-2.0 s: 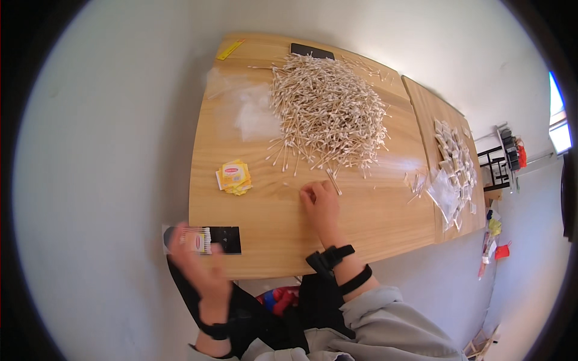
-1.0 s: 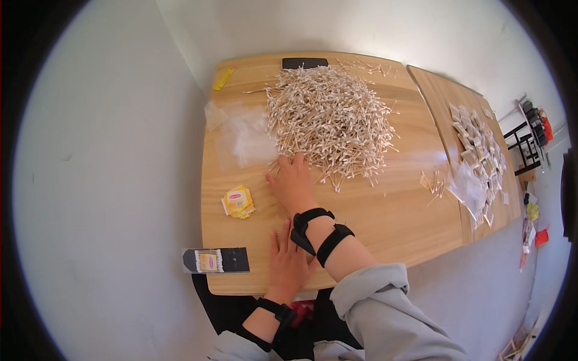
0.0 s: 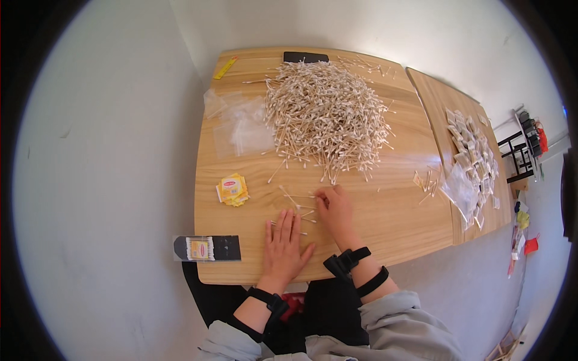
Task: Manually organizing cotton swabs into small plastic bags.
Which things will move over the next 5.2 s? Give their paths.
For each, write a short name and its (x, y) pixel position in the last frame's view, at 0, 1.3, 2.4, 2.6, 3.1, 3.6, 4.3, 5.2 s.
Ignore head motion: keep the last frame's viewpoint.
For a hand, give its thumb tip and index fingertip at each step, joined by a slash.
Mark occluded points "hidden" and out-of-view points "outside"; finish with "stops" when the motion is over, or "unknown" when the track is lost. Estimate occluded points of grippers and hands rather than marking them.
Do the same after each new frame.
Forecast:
first bunch of cotton swabs: (300, 206) (304, 212) (290, 230) (297, 227) (295, 229) (291, 230) (305, 237) (304, 235)
left hand: (311, 246)/(295, 214) (309, 246)/(298, 216) (309, 245)/(292, 217) (309, 245)/(291, 218) (311, 244)/(291, 214) (296, 253)/(278, 210) (303, 249)/(293, 222) (305, 248)/(291, 219)
right hand: (320, 199)/(319, 192) (318, 226)/(319, 221) (298, 210)/(291, 204) (305, 321)/(278, 319) outside (424, 335)/(414, 339) (336, 185)/(342, 183) (315, 205)/(318, 197)

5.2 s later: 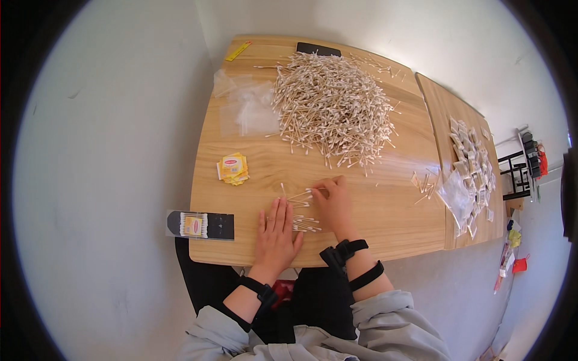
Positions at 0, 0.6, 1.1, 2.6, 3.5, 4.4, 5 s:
right hand: (314, 193)/(317, 185) (314, 198)/(314, 193) (313, 192)/(311, 184) (305, 210)/(306, 204) (326, 208)/(321, 195) (310, 225)/(314, 213) (309, 219)/(312, 215)

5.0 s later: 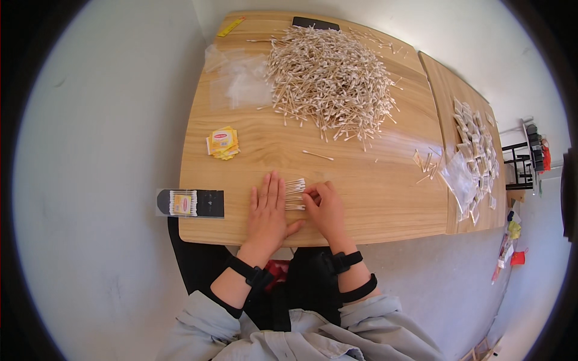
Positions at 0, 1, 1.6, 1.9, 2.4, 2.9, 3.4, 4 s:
first bunch of cotton swabs: (292, 194) (287, 200) (288, 199) (273, 204) (231, 203) (228, 201) (230, 203) (224, 202)
right hand: (304, 196)/(307, 192) (324, 189)/(322, 178) (308, 185)/(299, 170) (277, 195)/(278, 177) (248, 191)/(254, 168) (236, 186)/(234, 161) (286, 170)/(295, 148) (227, 184)/(225, 161)

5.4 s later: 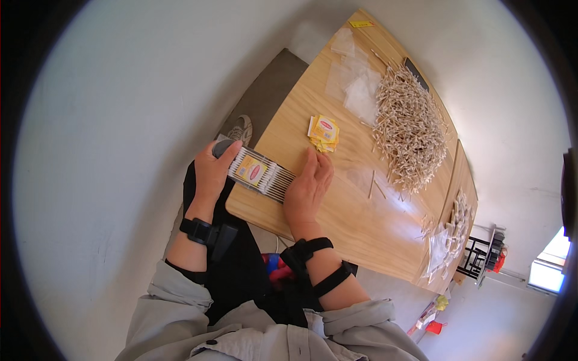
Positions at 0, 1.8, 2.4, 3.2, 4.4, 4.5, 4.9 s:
first bunch of cotton swabs: (279, 183) (253, 172) hidden hidden hidden hidden hidden
second bunch of cotton swabs: hidden hidden hidden hidden (352, 181) (349, 182) (346, 192)
left hand: (239, 143)/(236, 150) (236, 143)/(237, 152) (213, 171)/(204, 158) (339, 218)/(351, 188) stops
right hand: (303, 170)/(311, 149) (278, 159)/(280, 141) (359, 191)/(379, 186) (365, 166)/(373, 158) (359, 186)/(363, 178) (357, 189)/(360, 181) (355, 192)/(357, 184)

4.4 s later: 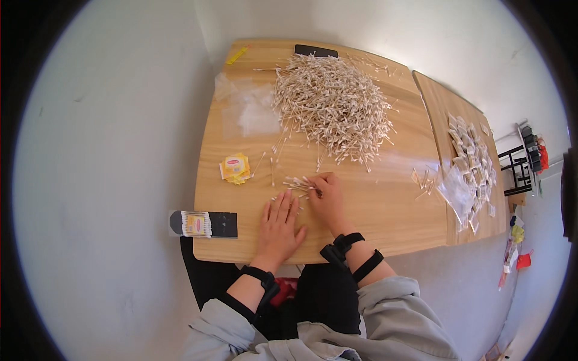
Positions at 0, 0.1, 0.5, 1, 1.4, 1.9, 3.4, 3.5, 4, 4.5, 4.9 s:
second bunch of cotton swabs: (298, 187) (294, 190) (295, 200) (285, 202) (290, 204) (296, 206) (307, 203) (302, 206) (296, 207) (302, 203) (302, 205)
left hand: (304, 227)/(296, 198) (304, 227)/(295, 198) (301, 227)/(291, 198) (302, 226)/(290, 199) (301, 227)/(291, 199) (302, 226)/(289, 196) (310, 239)/(298, 187) (306, 242)/(289, 187) (286, 222)/(272, 188) (302, 225)/(285, 187) (301, 222)/(292, 189)
right hand: (312, 186)/(311, 178) (309, 190)/(307, 183) (305, 195)/(302, 187) (284, 188)/(284, 179) (279, 181)/(281, 177) (309, 208)/(310, 198) (333, 199)/(326, 187) (337, 200)/(330, 188) (334, 202)/(331, 190) (347, 195)/(342, 183) (318, 191)/(312, 179)

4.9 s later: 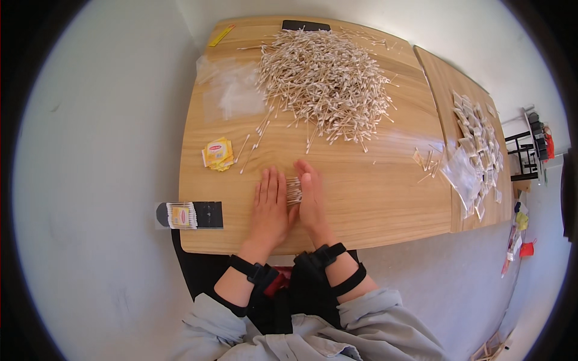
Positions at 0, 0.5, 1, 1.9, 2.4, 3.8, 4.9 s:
left hand: (292, 208)/(280, 174) (296, 211)/(279, 171) (302, 225)/(281, 178) (304, 223)/(283, 171) unknown
right hand: (308, 174)/(302, 162) (320, 183)/(312, 172) (304, 199)/(306, 186) (304, 192)/(307, 189) (303, 190)/(307, 189) (318, 181)/(319, 172) (304, 169)/(306, 164)

